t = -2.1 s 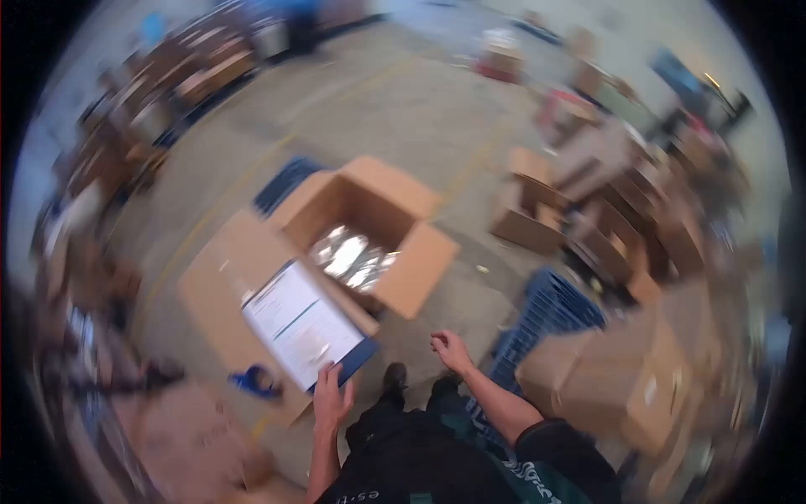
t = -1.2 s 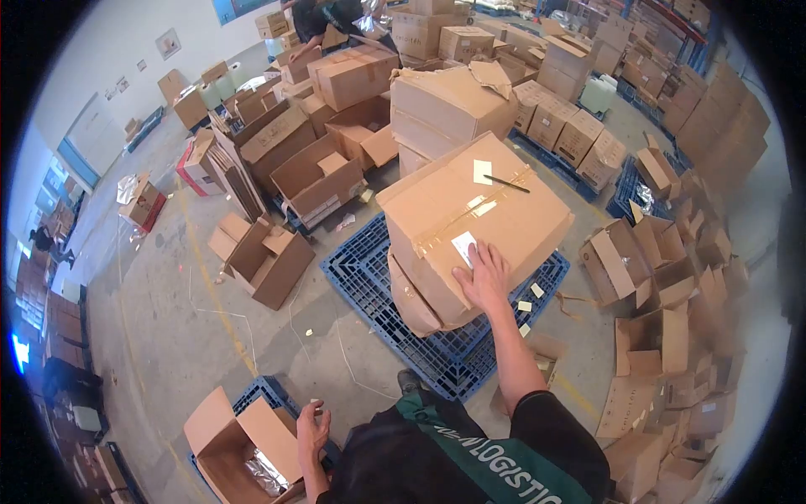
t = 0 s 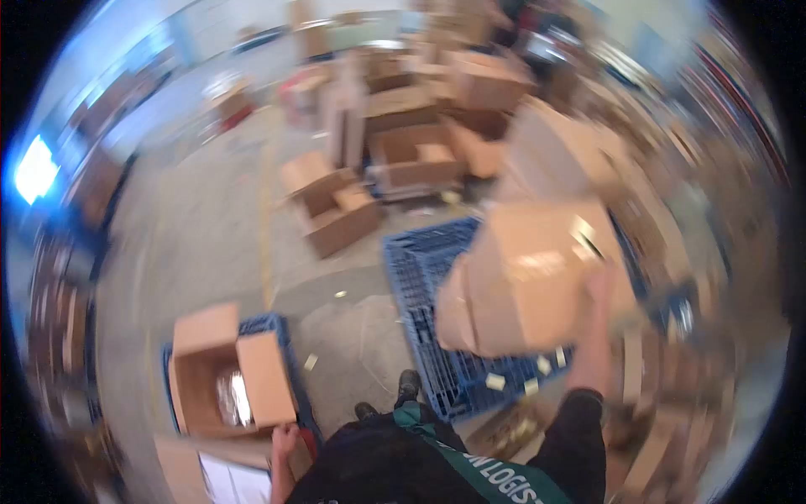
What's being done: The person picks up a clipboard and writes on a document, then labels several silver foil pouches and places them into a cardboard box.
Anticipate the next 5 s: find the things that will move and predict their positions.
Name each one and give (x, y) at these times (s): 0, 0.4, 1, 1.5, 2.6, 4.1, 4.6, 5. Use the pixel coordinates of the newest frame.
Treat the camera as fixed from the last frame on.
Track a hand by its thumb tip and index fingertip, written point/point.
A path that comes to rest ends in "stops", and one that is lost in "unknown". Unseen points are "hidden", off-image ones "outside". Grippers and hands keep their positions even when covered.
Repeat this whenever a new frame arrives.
black pen: (591, 246) (456, 369) (215, 484) outside hidden hidden hidden hidden

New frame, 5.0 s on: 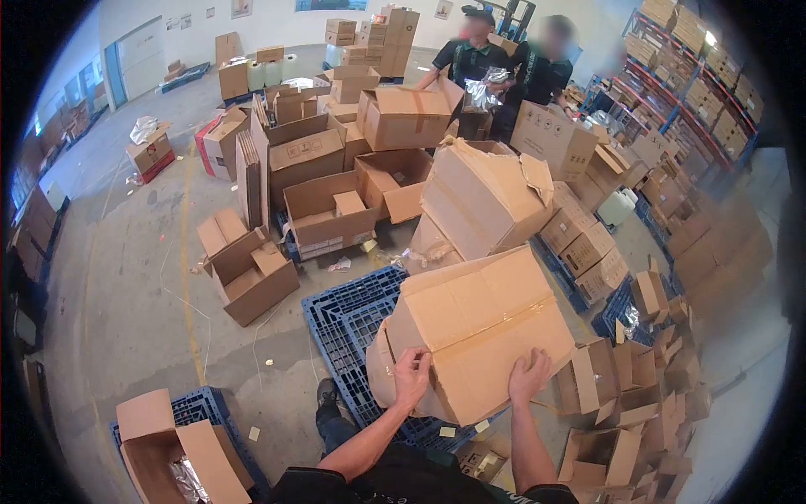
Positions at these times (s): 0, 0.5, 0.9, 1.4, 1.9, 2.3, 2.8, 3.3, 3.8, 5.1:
large cardboard box: (485, 331) (483, 330) (486, 330) (489, 327) (481, 324) (490, 323) (500, 321) (516, 343) (542, 351) (511, 354)
strip of packing tape: (485, 329) (485, 329) (485, 329) (485, 329) (485, 329) (485, 329) (492, 324) (501, 324) hidden hidden
left hand: (428, 356)/(427, 353) (437, 358)/(429, 349) (435, 358)/(429, 346) (433, 360)/(427, 347) (429, 358)/(428, 352) (427, 355)/(422, 354) (427, 346)/(425, 355) (432, 361)/(423, 381) (517, 365)/(501, 356) (444, 454)/(447, 448)
right hand: (523, 360)/(537, 351) (523, 362)/(537, 352) (523, 362)/(536, 352) (523, 362)/(536, 352) (524, 361)/(536, 351) (522, 362)/(535, 354) (524, 362)/(535, 355) (522, 363)/(531, 358) (473, 341)/(479, 327) (526, 403)/(537, 392)

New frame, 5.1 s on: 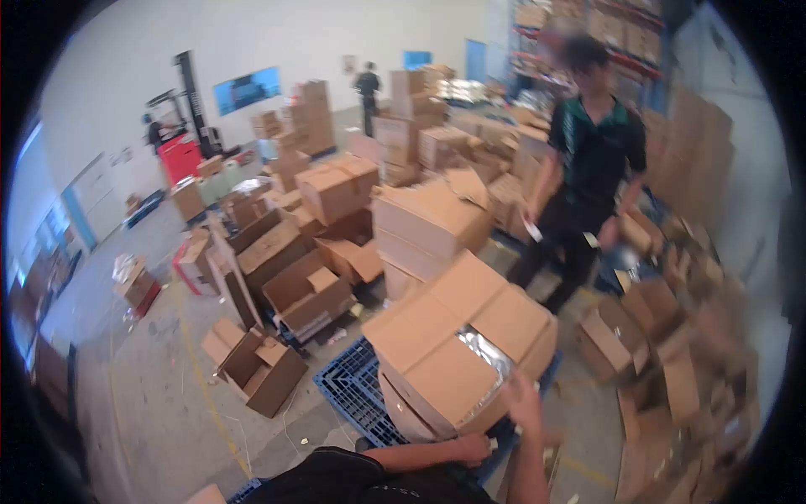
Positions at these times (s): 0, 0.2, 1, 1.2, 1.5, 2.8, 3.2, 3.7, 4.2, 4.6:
large cardboard box: (460, 346) (461, 343) (471, 367) (474, 365) (468, 365) (462, 356) (462, 347) stops
silver foil pouch: hidden hidden hidden hidden hidden (496, 339) (496, 328) (484, 336) (412, 310) (330, 346)
left hand: (470, 461)/(471, 455) (469, 458)/(471, 454) (406, 411)/(406, 367) (414, 406)/(412, 374) (408, 399)/(402, 363) (382, 321)/(377, 328) (382, 319)/(377, 321) (465, 352)/(473, 310) (383, 337)/(384, 303) (291, 352)/(309, 341)
right hand: (509, 385)/(519, 371) (472, 374)/(490, 359) (412, 460)/(416, 452) (423, 418)/(416, 409) (478, 364)/(490, 356) (490, 304)/(514, 302) (491, 288)/(514, 289) (457, 327)/(473, 325) (498, 244)/(500, 247) (471, 302)/(481, 306)

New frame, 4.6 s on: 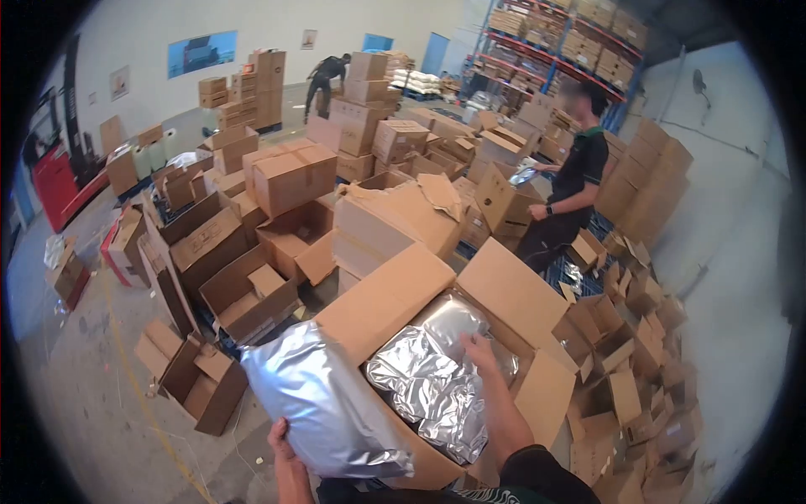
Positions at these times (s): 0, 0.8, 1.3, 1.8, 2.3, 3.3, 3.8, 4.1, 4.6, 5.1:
silver foil pouch: (324, 403) (486, 368) hidden hidden hidden hidden hidden hidden (491, 359) (491, 359)
left hand: (280, 418)/(293, 394) (320, 499)/(317, 491) outside unknown
right hand: (461, 334)/(467, 334) (504, 364)/(507, 350) (404, 429)/(402, 406) outside outside unknown

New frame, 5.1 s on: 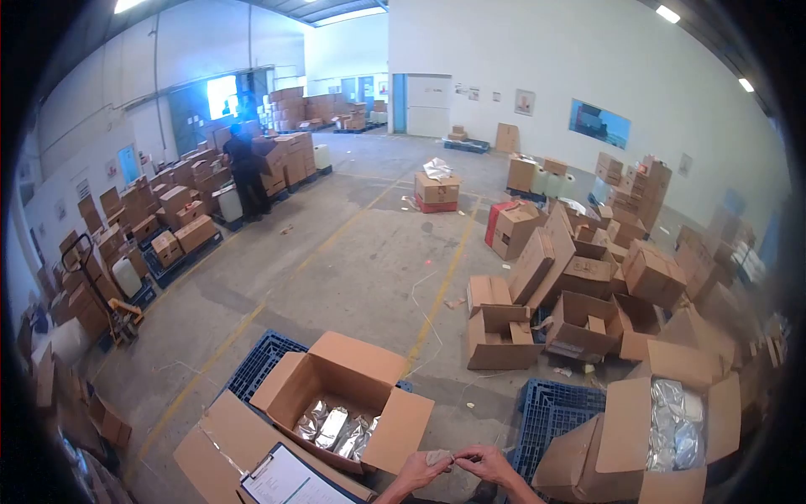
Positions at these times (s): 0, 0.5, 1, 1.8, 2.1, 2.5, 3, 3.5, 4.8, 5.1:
white sticker label: (440, 457) (509, 453) (626, 433) (683, 430) (684, 433) (719, 421) (702, 438) stops
white sticker label: hidden hidden hidden hidden (680, 424) (680, 446) (679, 471) (671, 453) stops
yellow label backing paper: hidden hidden hidden hidden (683, 442) outside outside hidden hidden hidden
left hand: (450, 458)/(450, 460) (517, 466)/(509, 471) (624, 441)/(617, 441) (681, 433)/(685, 428) (683, 437)/(683, 437) (711, 427)/(718, 422) (681, 476)/(672, 483) (672, 458)/(667, 462) (664, 457)/(664, 456) (675, 455)/(678, 451)
right hand: (458, 460)/(457, 457) (515, 464)/(513, 461) (624, 443)/(626, 442) (679, 438)/(676, 439) (680, 446)/(679, 446) outside outside (676, 462)/(677, 460) (662, 462)/(663, 463) (665, 466)/(664, 466)

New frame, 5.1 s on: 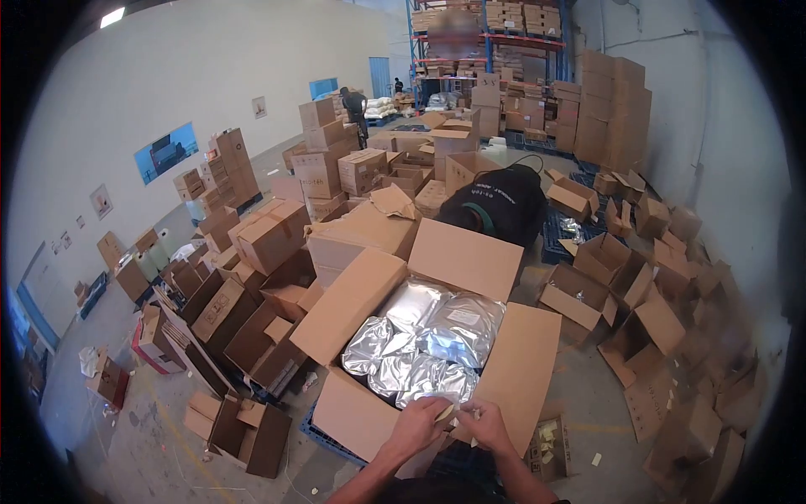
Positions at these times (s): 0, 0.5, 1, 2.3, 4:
silver foil pouch: (463, 330) (463, 330) (463, 330) (407, 407) hidden
white sticker label: (465, 316) (465, 316) (465, 316) (400, 404) hidden
white sticker label: (448, 412) (405, 356) (409, 302) hidden hidden
yellow label backing paper: hidden (482, 380) (521, 447) hidden hidden
left hand: (453, 416)/(450, 405) (388, 353)/(395, 350) (428, 316)/(423, 309) (368, 417)/(390, 417) unknown
right hand: (461, 415)/(461, 412) (485, 396)/(487, 396) (531, 435)/(535, 433) (446, 446)/(449, 435) unknown

